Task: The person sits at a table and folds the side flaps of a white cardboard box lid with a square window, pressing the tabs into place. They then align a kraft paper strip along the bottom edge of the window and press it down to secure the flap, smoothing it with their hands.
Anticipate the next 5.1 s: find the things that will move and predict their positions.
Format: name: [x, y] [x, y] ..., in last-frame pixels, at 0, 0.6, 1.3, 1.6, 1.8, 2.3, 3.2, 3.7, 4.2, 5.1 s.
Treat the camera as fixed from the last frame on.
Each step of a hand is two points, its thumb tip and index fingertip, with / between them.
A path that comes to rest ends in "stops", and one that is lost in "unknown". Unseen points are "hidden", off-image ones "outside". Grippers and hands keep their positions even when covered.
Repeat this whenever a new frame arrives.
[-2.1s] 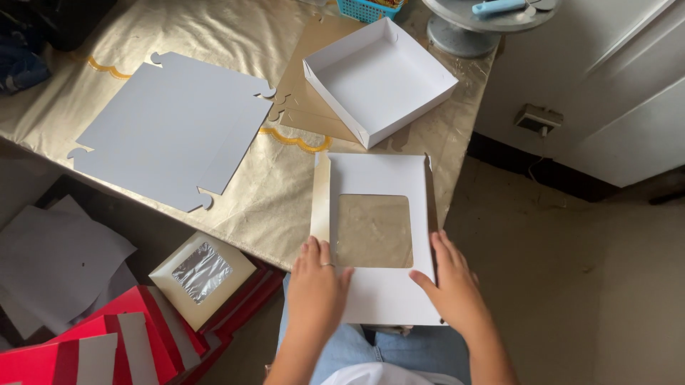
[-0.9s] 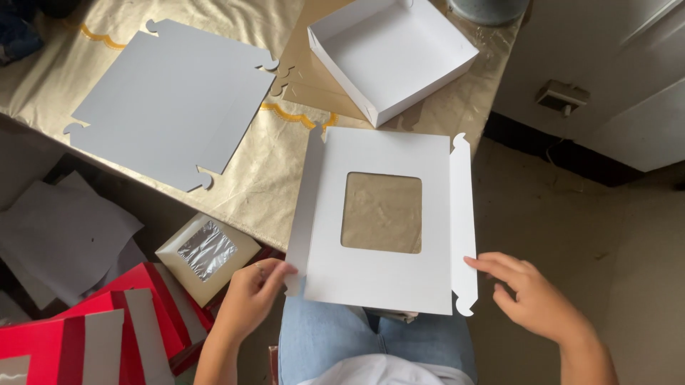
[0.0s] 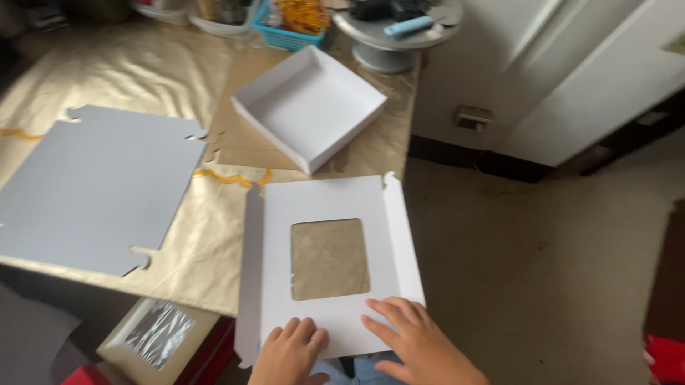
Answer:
white and gold cardboard box lid with square window: [330, 259] [337, 253] [337, 249] [335, 249] [333, 244] [335, 243] [334, 241] [330, 240] [309, 232] [307, 236]
left hand: outside/[323, 345] [318, 344]/[321, 332] [307, 345]/[298, 337] [309, 335]/[300, 331] [316, 347]/[319, 320] [316, 347]/[332, 320] [325, 297]/[322, 276] [376, 349]/[351, 293] [354, 321]/[336, 279] [354, 314]/[339, 275]
right hand: [378, 368]/[366, 319] [381, 348]/[374, 330] [394, 322]/[382, 308] [394, 316]/[379, 312] [389, 325]/[371, 307] [368, 338]/[362, 309] [358, 285]/[364, 237] [356, 280]/[364, 234] [456, 301]/[409, 241] [368, 227]/[373, 255]

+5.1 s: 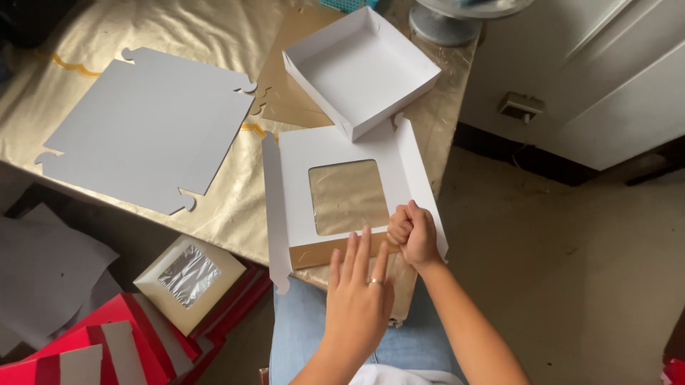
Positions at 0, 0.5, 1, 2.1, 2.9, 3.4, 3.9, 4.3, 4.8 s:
white and gold cardboard box lid with square window: [348, 197] [353, 196] [347, 198] [354, 197] [358, 196] [350, 201] [366, 198] [355, 198] [356, 192]
left hand: [387, 278]/[379, 238] [375, 292]/[376, 248] [370, 279]/[375, 246] [373, 281]/[383, 250] [363, 295]/[384, 251] [362, 286]/[381, 255] [368, 285]/[382, 253] [367, 309]/[383, 251] [352, 295]/[345, 248]
right hand: [413, 198]/[412, 227] [416, 206]/[417, 236] [401, 206]/[403, 232] [383, 203]/[384, 231] [452, 209]/[436, 242] [407, 213]/[398, 236] [443, 236]/[426, 260] [408, 206]/[415, 229] [447, 230]/[451, 258]

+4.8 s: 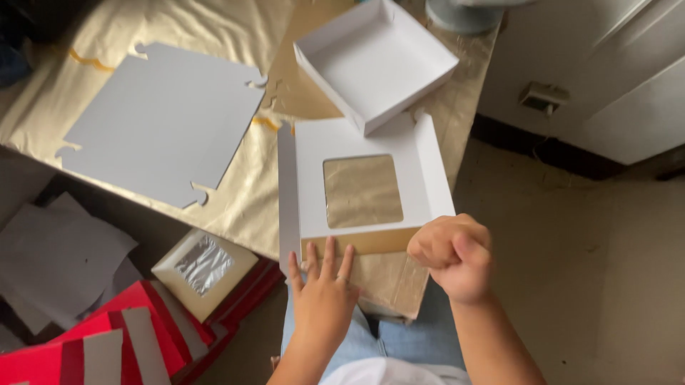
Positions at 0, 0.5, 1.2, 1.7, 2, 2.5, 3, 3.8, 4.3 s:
left hand: [359, 293]/[351, 247] [368, 288]/[352, 245] [348, 284]/[332, 239] [329, 276]/[328, 258] [329, 273]/[330, 253] [338, 218]/[341, 245] [397, 212]/[399, 242] [382, 211]/[378, 241] [352, 221]/[354, 251]
right hand: [452, 228]/[456, 256] [383, 230]/[401, 249] [417, 207]/[427, 229] [388, 235]/[410, 256] [357, 229]/[375, 248] [388, 213]/[396, 241] [448, 208]/[444, 237] [435, 212]/[434, 240] [384, 223]/[391, 253]

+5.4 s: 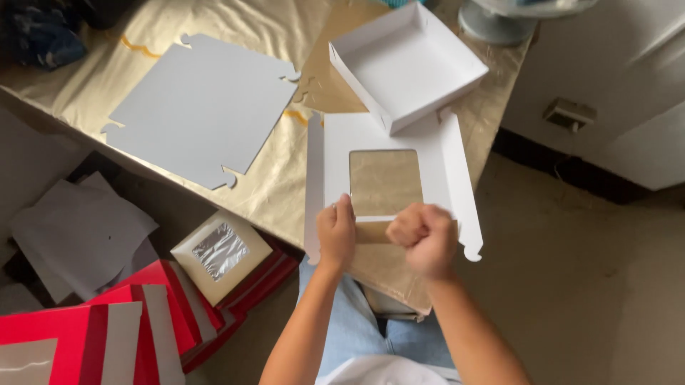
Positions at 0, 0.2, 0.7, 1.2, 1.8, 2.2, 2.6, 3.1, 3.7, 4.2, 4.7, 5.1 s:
left hand: [343, 196]/[350, 225] [344, 195]/[353, 225] [377, 199]/[377, 227] [408, 212]/[407, 239] [411, 212]/[407, 240] [340, 198]/[339, 226] [341, 189]/[336, 214] [339, 193]/[336, 216] [335, 189]/[335, 212] [333, 189]/[331, 214] stops
right hand: [430, 204]/[429, 235] [415, 204]/[420, 228] [465, 206]/[461, 230] [474, 211]/[466, 236] [465, 201]/[456, 226] [448, 203]/[446, 229] [402, 206]/[405, 230] [425, 193]/[430, 222] [428, 207]/[427, 218] [461, 199]/[454, 218] [493, 209]/[466, 219] [495, 192]/[464, 211]

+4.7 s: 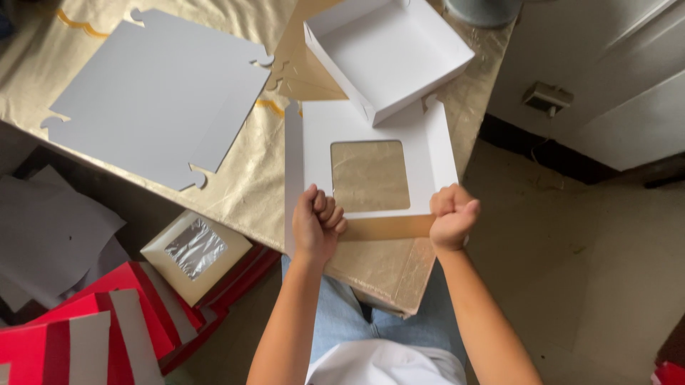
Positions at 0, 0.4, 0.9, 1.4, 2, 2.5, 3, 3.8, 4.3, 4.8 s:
left hand: [313, 186]/[314, 212] [312, 189]/[313, 215] [313, 188]/[315, 214] [312, 189]/[314, 215] [356, 201]/[360, 230] [313, 198]/[317, 228] [304, 207]/[316, 236] [273, 207]/[285, 174] [306, 211]/[307, 181] [343, 288]/[339, 248]
right hand: [484, 202]/[455, 212] [485, 183]/[452, 202] [446, 208]/[445, 235] [459, 200]/[450, 230] [414, 192]/[415, 224] [369, 219]/[381, 241] [343, 213]/[346, 238] [345, 225]/[356, 177] [387, 236]/[388, 192] [418, 283]/[423, 249]

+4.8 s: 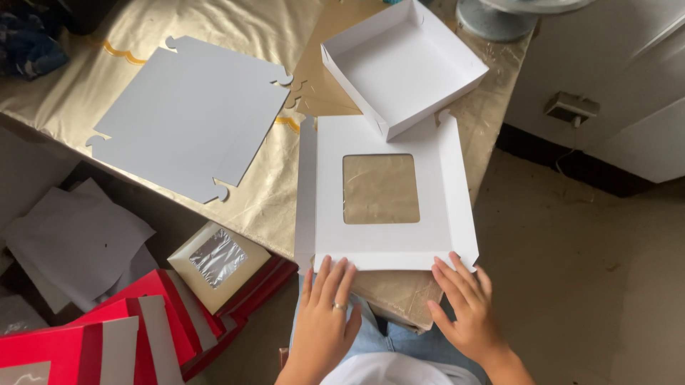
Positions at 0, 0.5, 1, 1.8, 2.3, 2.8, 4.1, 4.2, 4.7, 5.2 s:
white and gold cardboard box lid with square window: [381, 188] [380, 185] [376, 182] [388, 197] [381, 198] stops
left hand: [355, 306]/[350, 266] [349, 305]/[352, 269] [393, 275]/[381, 228] [403, 342]/[376, 259] [361, 291]/[383, 259] [365, 279]/[379, 262] [314, 288]/[317, 252] [319, 284]/[322, 248] [334, 271]/[322, 252] [326, 266]/[325, 254]
right hand: [431, 303]/[435, 268] [449, 276]/[456, 265] [430, 230]/[438, 215] [389, 359]/[406, 272] [409, 315]/[395, 271] [394, 308]/[391, 276] [423, 305]/[429, 266] [420, 309]/[427, 267] stops

